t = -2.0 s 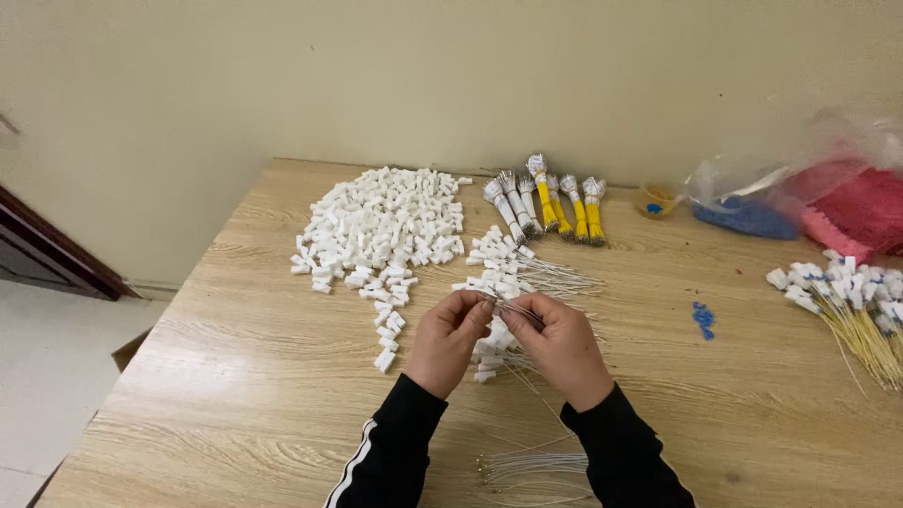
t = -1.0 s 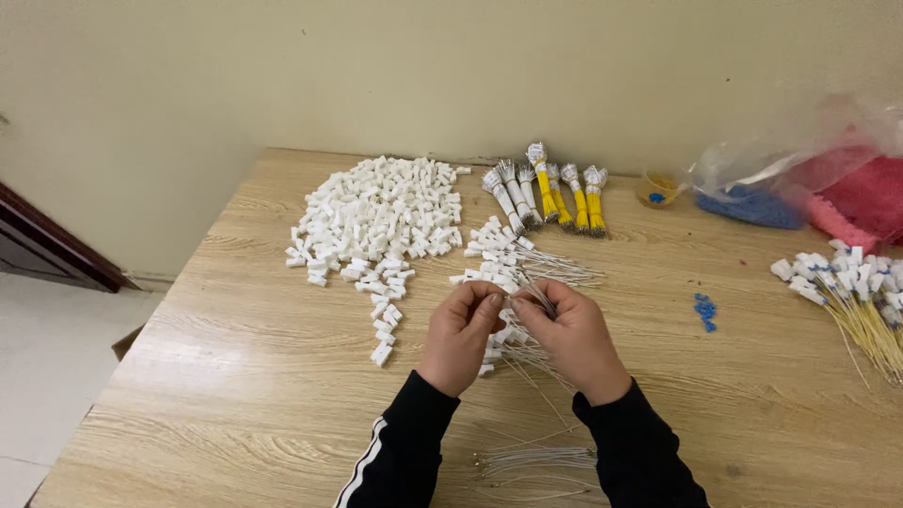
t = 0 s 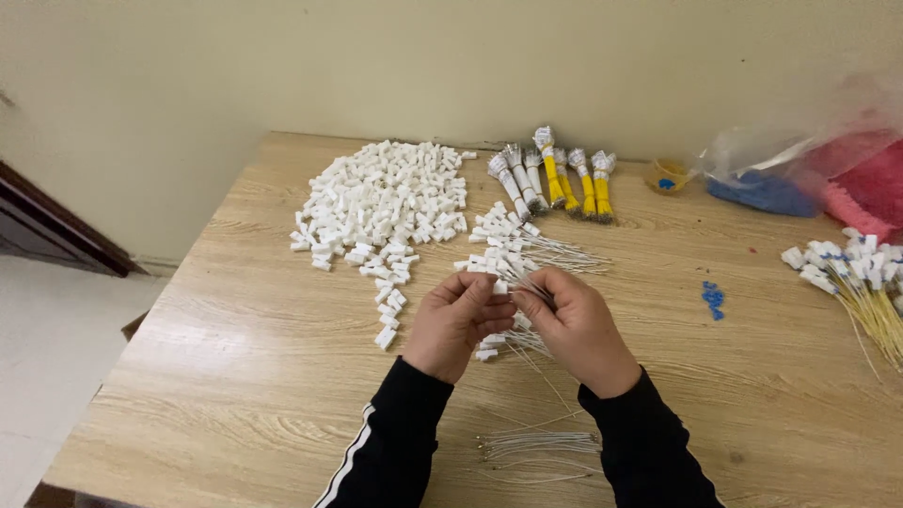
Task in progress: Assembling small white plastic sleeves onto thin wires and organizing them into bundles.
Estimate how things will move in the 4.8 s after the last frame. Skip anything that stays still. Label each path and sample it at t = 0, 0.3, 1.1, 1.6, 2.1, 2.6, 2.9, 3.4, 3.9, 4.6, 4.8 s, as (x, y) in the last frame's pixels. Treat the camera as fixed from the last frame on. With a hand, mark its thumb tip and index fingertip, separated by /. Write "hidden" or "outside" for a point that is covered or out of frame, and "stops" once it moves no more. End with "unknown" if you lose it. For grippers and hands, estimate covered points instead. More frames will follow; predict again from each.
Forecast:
small bunch of thin white wires: (536, 291) (534, 294) (546, 280) (535, 293) (538, 293) (538, 293) (536, 295) (539, 290) (533, 296) (525, 286) (544, 274)
small white plastic sleeve: (385, 337) (385, 337) (390, 329) (482, 288) (489, 286) (488, 285) (495, 282) (497, 288) (500, 293) (500, 280) (503, 304)
left hand: (485, 279)/(492, 284) (490, 285)/(492, 290) (397, 340)/(390, 320) (496, 295)/(488, 275) (472, 271)/(481, 272) (472, 270)/(476, 279) (484, 276)/(493, 268) (490, 294)/(493, 282) (487, 287)/(496, 282) (490, 270)/(494, 269) (485, 273)/(485, 272)
right hand: (517, 293)/(521, 296) (516, 297)/(522, 302) (538, 276)/(530, 276) (520, 297)/(516, 295) (519, 300)/(522, 298) (516, 299)/(523, 297) (515, 298)/(521, 296) (524, 301)/(528, 296) (514, 302)/(514, 296) (515, 293)/(515, 295) (529, 273)/(527, 281)

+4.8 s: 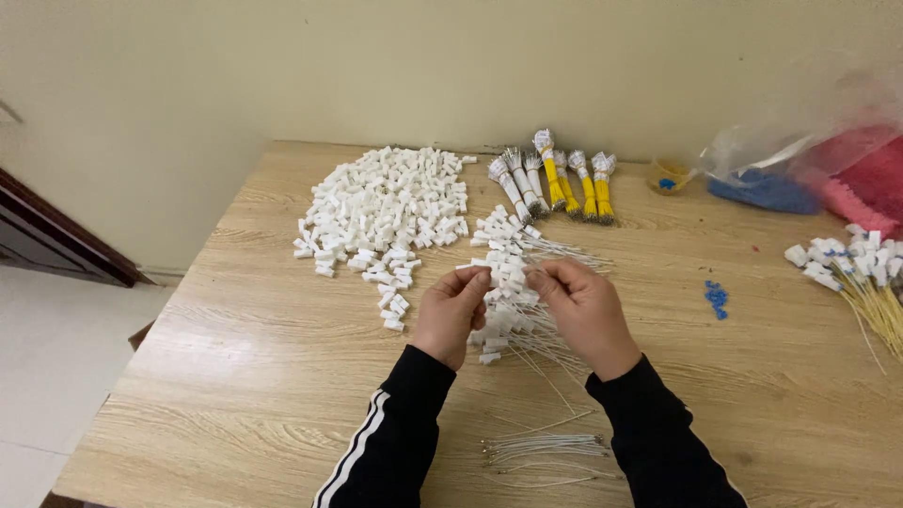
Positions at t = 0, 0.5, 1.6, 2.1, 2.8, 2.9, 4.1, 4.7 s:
small bunch of thin white wires: (545, 274) (544, 279) (538, 295) (531, 294) (529, 302) (526, 299) (537, 300) (537, 302)
small white plastic sleeve: (504, 306) (512, 371) stops
left hand: (486, 275)/(487, 273) (488, 302)/(479, 262) (487, 285)/(492, 266) (494, 290)/(494, 270) (505, 297)/(504, 278) (503, 294)/(501, 274) (495, 288)/(494, 278) (494, 297)/(489, 277)
right hand: (530, 273)/(529, 281) (531, 281)/(525, 276) (524, 298)/(521, 300) (521, 296)/(521, 298) (518, 303)/(521, 313) (518, 298)/(522, 305) (523, 300)/(515, 293) (521, 307)/(518, 300)

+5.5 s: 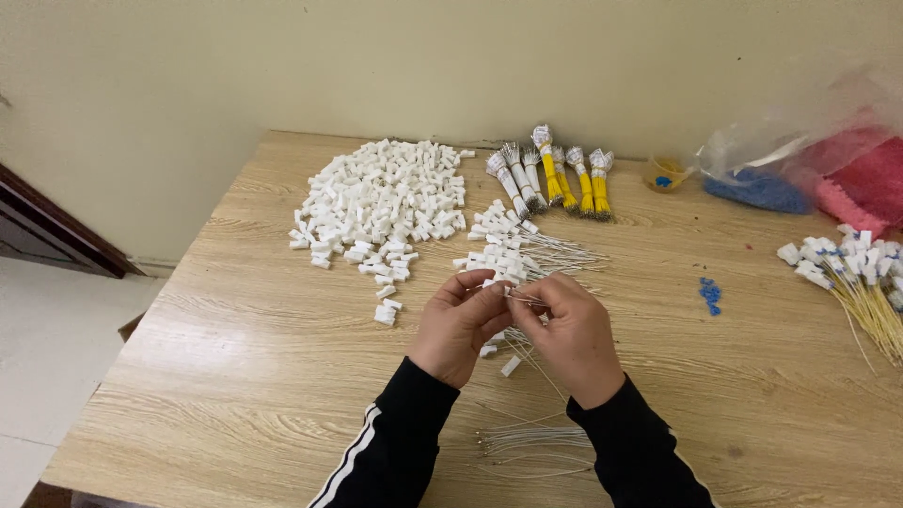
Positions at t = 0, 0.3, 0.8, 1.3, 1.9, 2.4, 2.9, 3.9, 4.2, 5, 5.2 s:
small bunch of thin white wires: (529, 299) (533, 295) (527, 300) (547, 275) (535, 295) (541, 298) (537, 303) (523, 310) hidden hidden hidden
left hand: (500, 285)/(491, 275) (493, 283)/(487, 276) (498, 290)/(490, 280) (401, 308)/(395, 303) (483, 288)/(492, 279) (482, 281)/(494, 288) (474, 278)/(486, 285) (488, 295)/(489, 300) (401, 322)/(389, 293) (462, 277)/(482, 281) (464, 276)/(481, 286)
right hand: (513, 302)/(514, 297) (520, 296)/(518, 292) (516, 296)/(515, 299) (544, 277)/(530, 264) (515, 297)/(513, 286) (521, 301)/(520, 290) (514, 306)/(519, 299) (506, 307)/(506, 307) (529, 283)/(517, 281) (513, 294)/(507, 289) (507, 304)/(507, 294)

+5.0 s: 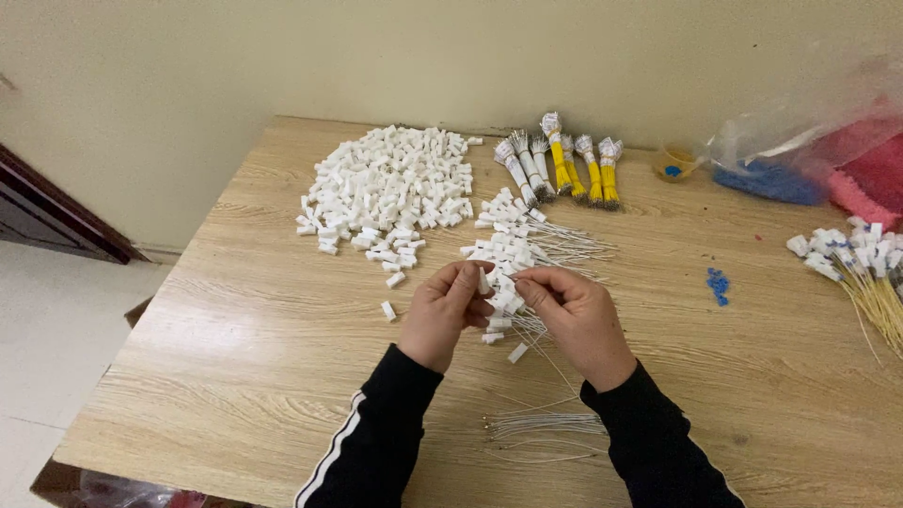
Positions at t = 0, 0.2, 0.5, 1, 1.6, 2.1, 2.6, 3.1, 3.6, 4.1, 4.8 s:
large bunch of thin white wires: (546, 423) (546, 423) (546, 423) (546, 423) (546, 423) (546, 423) (534, 429) (521, 421) (539, 376) (515, 382) (584, 338)
small white plastic sleeve: (483, 281) (490, 277) (489, 278) (486, 282) (486, 285) (500, 288) hidden hidden hidden hidden hidden
left hand: (471, 263)/(490, 268) (473, 262)/(489, 272) (474, 262)/(481, 267) (468, 264)/(476, 279) (469, 264)/(473, 287) (488, 267)/(486, 287) (510, 275)/(499, 267) (471, 315)/(465, 292) (468, 371)/(465, 343) (476, 357)/(503, 332) (523, 355)/(522, 346)
right hand: (523, 280)/(517, 276) (516, 291)/(517, 280) (515, 297)/(514, 291) (510, 298)/(509, 296) (509, 294)/(501, 291) (510, 294)/(513, 298) (508, 417)/(524, 386) (521, 429)/(539, 420) (552, 389)/(547, 390) (499, 390)/(504, 394) (578, 346)/(577, 348)

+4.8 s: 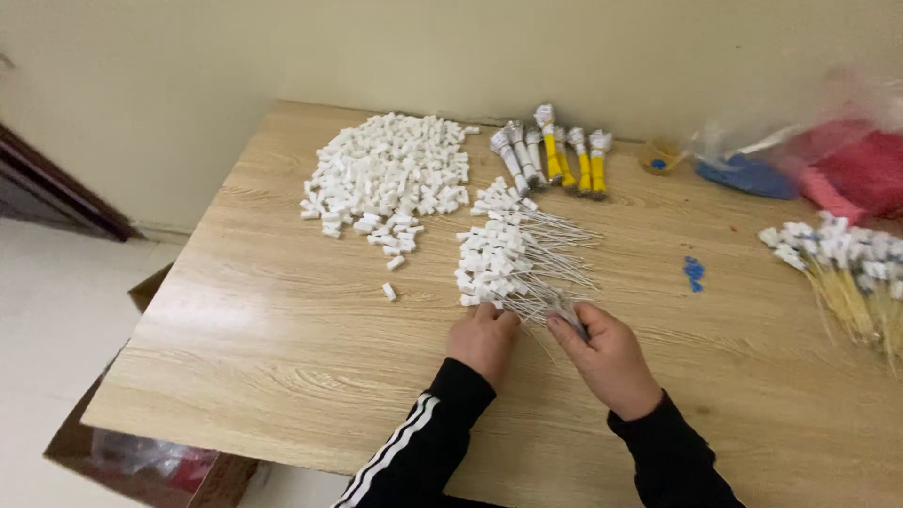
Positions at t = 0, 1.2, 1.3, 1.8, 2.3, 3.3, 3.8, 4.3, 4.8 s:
large bunch of thin white wires: (567, 316) (550, 277) (550, 279) (545, 270) (541, 268) (594, 227) (546, 252) (545, 259) (552, 255)
small white plastic sleeve: (389, 291) (503, 284) (510, 283) (500, 277) (496, 271) hidden hidden hidden hidden
small white plastic sleeve: (395, 261) (395, 261) (395, 261) (395, 261) (395, 261) (395, 261) (430, 261) (469, 261) (514, 262)
left hand: (513, 333)/(512, 324) (505, 300)/(506, 279) (497, 294)/(505, 279) (484, 276)/(492, 281) (476, 268)/(487, 276) (500, 251)/(491, 250) (399, 268)/(397, 264) (509, 265)/(511, 256) (508, 261)/(512, 263)
right hand: (562, 324)/(561, 326) (533, 293)/(543, 300) (531, 296)/(540, 301) (533, 285)/(534, 280) (528, 286)/(532, 281) (587, 229)/(581, 241) (529, 265)/(529, 255) (531, 268)/(525, 269) (527, 264)/(527, 264)

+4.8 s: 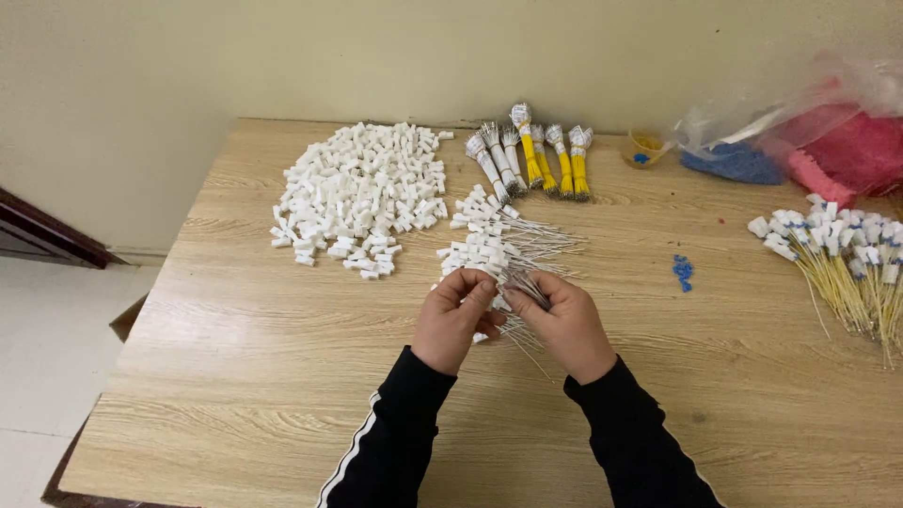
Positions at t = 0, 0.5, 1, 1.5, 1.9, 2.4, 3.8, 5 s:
large bunch of thin white wires: (529, 289) (524, 290) (523, 288) (518, 283) (515, 282) (562, 255) (532, 288) (524, 292)
small white plastic sleeve: (494, 286) (479, 275) (485, 280) (487, 278) (490, 272) hidden hidden hidden
left hand: (489, 284)/(494, 284) (467, 274)/(471, 257) (472, 273)/(474, 266) (474, 270)/(473, 266) (490, 273)/(483, 270) (450, 275)/(438, 253) (480, 288)/(483, 276) (478, 288)/(476, 276)
right hand: (507, 290)/(508, 288) (506, 294)/(508, 300) (509, 292)/(510, 297) (503, 283)/(503, 291) (507, 284)/(511, 292) (554, 257)/(545, 262) (517, 295)/(523, 308) (510, 296)/(511, 306)

